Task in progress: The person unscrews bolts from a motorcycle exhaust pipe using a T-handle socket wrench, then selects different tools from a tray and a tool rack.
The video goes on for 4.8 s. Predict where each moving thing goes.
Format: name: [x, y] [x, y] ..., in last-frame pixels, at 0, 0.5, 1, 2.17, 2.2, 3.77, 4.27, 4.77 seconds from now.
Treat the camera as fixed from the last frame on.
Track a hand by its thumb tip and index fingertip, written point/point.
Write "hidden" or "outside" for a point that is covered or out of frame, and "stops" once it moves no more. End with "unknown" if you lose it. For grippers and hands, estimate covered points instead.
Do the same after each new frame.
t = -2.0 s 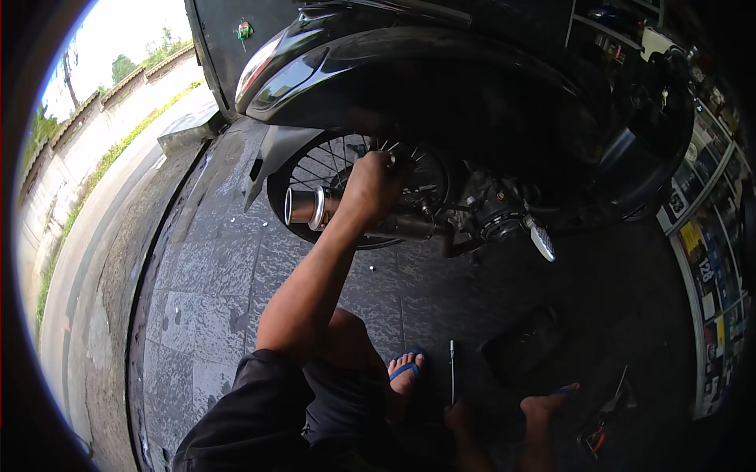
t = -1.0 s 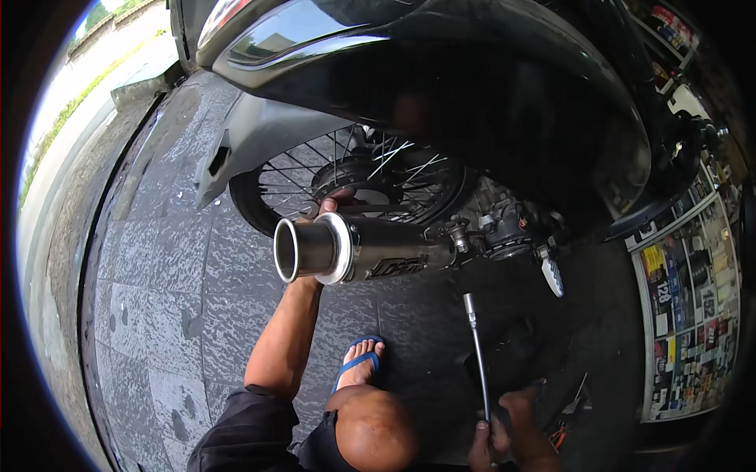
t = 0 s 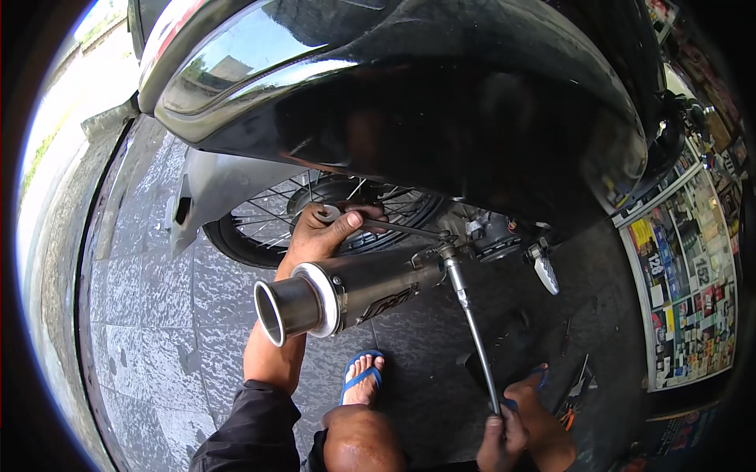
T-handle socket wrench: [475, 336] [478, 343] [465, 348] [481, 346] [480, 346] [476, 343] stops
left hand: [359, 211]/[372, 205] [351, 209]/[366, 207] [345, 211]/[354, 207] [340, 214]/[354, 210] [340, 214]/[354, 210] [335, 211]/[354, 207] [343, 216]/[358, 211] [352, 219]/[365, 209]
right hand: [498, 414]/[493, 411] [522, 423]/[509, 419] [520, 420]/[490, 420] [511, 434]/[528, 418] [512, 434]/[521, 417] [521, 410]/[501, 417] [492, 433]/[524, 409] [513, 414]/[482, 422]

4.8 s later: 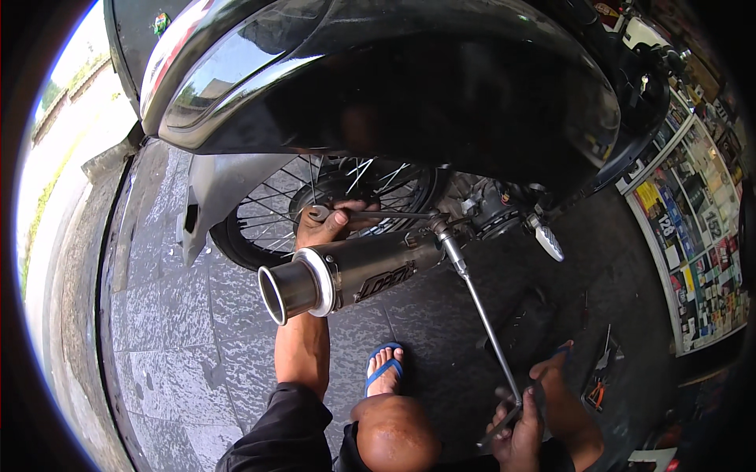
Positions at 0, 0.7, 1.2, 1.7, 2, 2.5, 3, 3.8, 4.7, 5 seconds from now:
T-handle socket wrench: [483, 316] [499, 318] [496, 315] [493, 319] [492, 319] stops
left hand: [345, 209]/[357, 200] [343, 217]/[354, 210] [342, 217]/[356, 209] [341, 216]/[355, 208] [339, 215]/[350, 207] [338, 211]/[351, 206] [332, 210]/[345, 205] [334, 209]/[346, 204] [332, 212]/[344, 204] [326, 203]/[339, 196]
right hand: [533, 388]/[503, 400] [534, 414]/[542, 390] [545, 408]/[554, 389] [551, 394]/[545, 384] [527, 409]/[544, 396] [545, 405]/[557, 390] [543, 379]/[540, 351] [558, 395]/[584, 365] [566, 383]/[541, 389] [564, 387]/[583, 363]

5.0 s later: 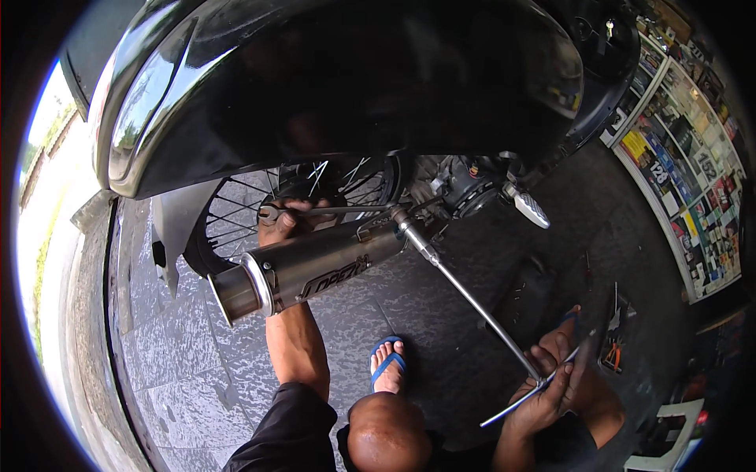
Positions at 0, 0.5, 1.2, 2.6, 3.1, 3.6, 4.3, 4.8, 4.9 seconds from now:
T-handle socket wrench: [474, 302] [463, 306] [453, 307] [445, 310] [456, 322] [466, 317] [439, 316] [448, 306] [451, 307]
steel combination wrench: [328, 210] [328, 211] [323, 216] [303, 216] hidden hidden hidden hidden hidden
left hand: [283, 213]/[296, 203] [284, 213]/[296, 205] [273, 220]/[286, 211] [271, 274]/[287, 264] [379, 210]/[369, 204] [375, 205]/[365, 207] [384, 206]/[372, 206] [361, 196]/[364, 196] [350, 197]/[361, 194]
right hand: [567, 366]/[586, 336] [506, 372]/[526, 338] [506, 394]/[522, 354] [468, 394]/[470, 365] [471, 385]/[479, 344] [482, 393]/[492, 344] [468, 380]/[459, 355] [475, 371]/[477, 356] [472, 372]/[478, 355]

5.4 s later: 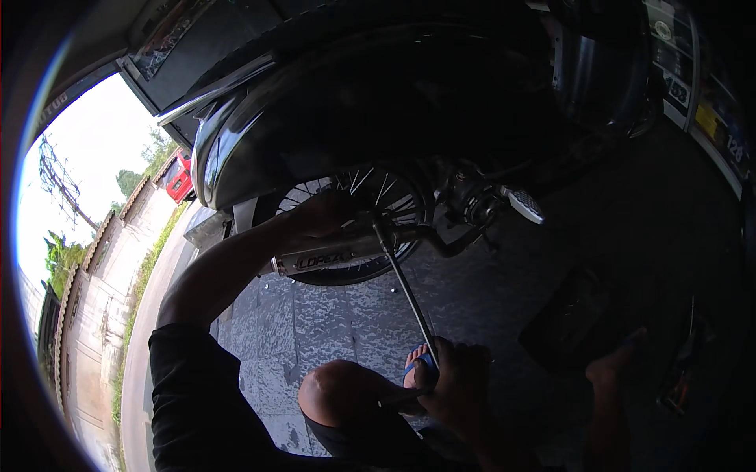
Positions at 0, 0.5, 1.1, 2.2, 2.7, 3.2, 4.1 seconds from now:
T-handle socket wrench: [409, 293] [406, 290] [405, 291] [393, 314] [464, 321] [504, 413] [666, 360]
left hand: [357, 214]/[367, 206] [358, 211]/[372, 201] [360, 210]/[363, 209] [345, 215]/[333, 208] [369, 214]/[362, 216] [462, 391]/[474, 375] [655, 402]/[647, 375]
right hand: [419, 362]/[438, 349] [423, 362]/[437, 349] [422, 361]/[435, 344] [648, 332]/[631, 328] [472, 375]/[477, 377] [537, 434]/[521, 434] [621, 410]/[620, 402]

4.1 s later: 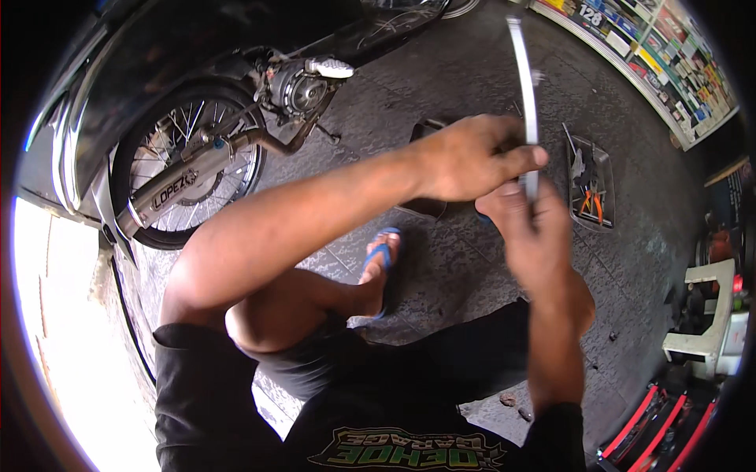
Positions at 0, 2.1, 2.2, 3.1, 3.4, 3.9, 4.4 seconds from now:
T-handle socket wrench: [528, 118] [523, 222] [521, 222] [523, 222] [525, 223] [528, 227] [538, 226]
steel combination wrench: hidden [521, 235] [520, 234] [521, 235] [523, 235] [526, 238] [537, 239]
left hand: [542, 151]/[521, 146] [435, 160]/[431, 153] [436, 161]/[433, 154] [422, 219]/[420, 214] [427, 206]/[422, 193] [423, 206]/[423, 189] [423, 183]/[424, 172]
right hand: [510, 181]/[509, 182] [517, 252]/[523, 252] [517, 252]/[522, 252] [518, 250]/[527, 251] [519, 251]/[528, 250] [521, 252]/[530, 253] [527, 252]/[531, 255]

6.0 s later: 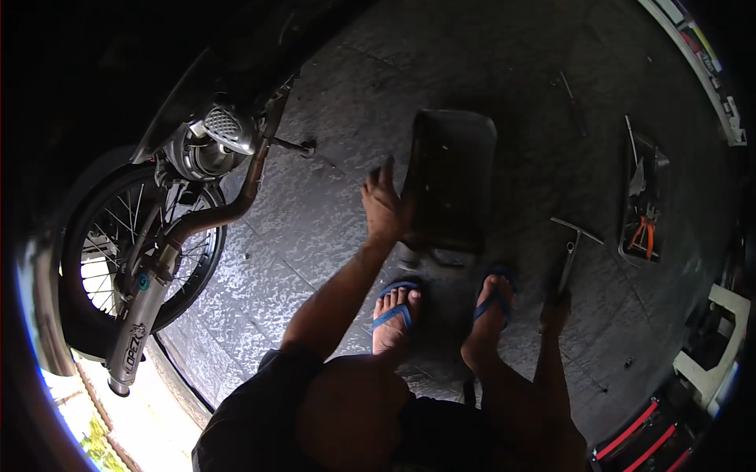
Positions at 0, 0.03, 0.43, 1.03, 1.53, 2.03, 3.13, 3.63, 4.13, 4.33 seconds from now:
T-handle socket wrench: [569, 260] [570, 261] [566, 260] [614, 248] [657, 218] [659, 211] [633, 191] [635, 267] [587, 358] [603, 385]
steel combination wrench: [565, 271] [565, 271] [560, 272] [607, 259] [651, 234] [651, 230] hidden hidden hidden hidden
black cut-open jug drain pan: [449, 186] [450, 187] [421, 199] [421, 194] [431, 199] [434, 203] [452, 184] [524, 226] stops
gray tray of hand tools: [644, 198] [644, 198] [644, 198] [644, 198] [644, 198] [644, 198] [623, 191] [622, 270] [591, 335] [611, 361]
left hand: [419, 185]/[396, 161] [413, 178]/[389, 155] [368, 197]/[353, 181] [349, 181]/[343, 175] [360, 205]/[353, 202] [357, 210]/[352, 213] [394, 214]/[378, 212] [459, 319]/[454, 312] [549, 387]/[543, 378] [579, 377]/[576, 366]
right hand: [557, 287]/[566, 286] [556, 287]/[565, 287] [552, 286]/[559, 285] [597, 277]/[596, 279] [647, 236]/[645, 242] [611, 154]/[621, 147] [648, 261]/[641, 266] [619, 324]/[611, 324] [563, 389]/[548, 388] [577, 399]/[570, 395]

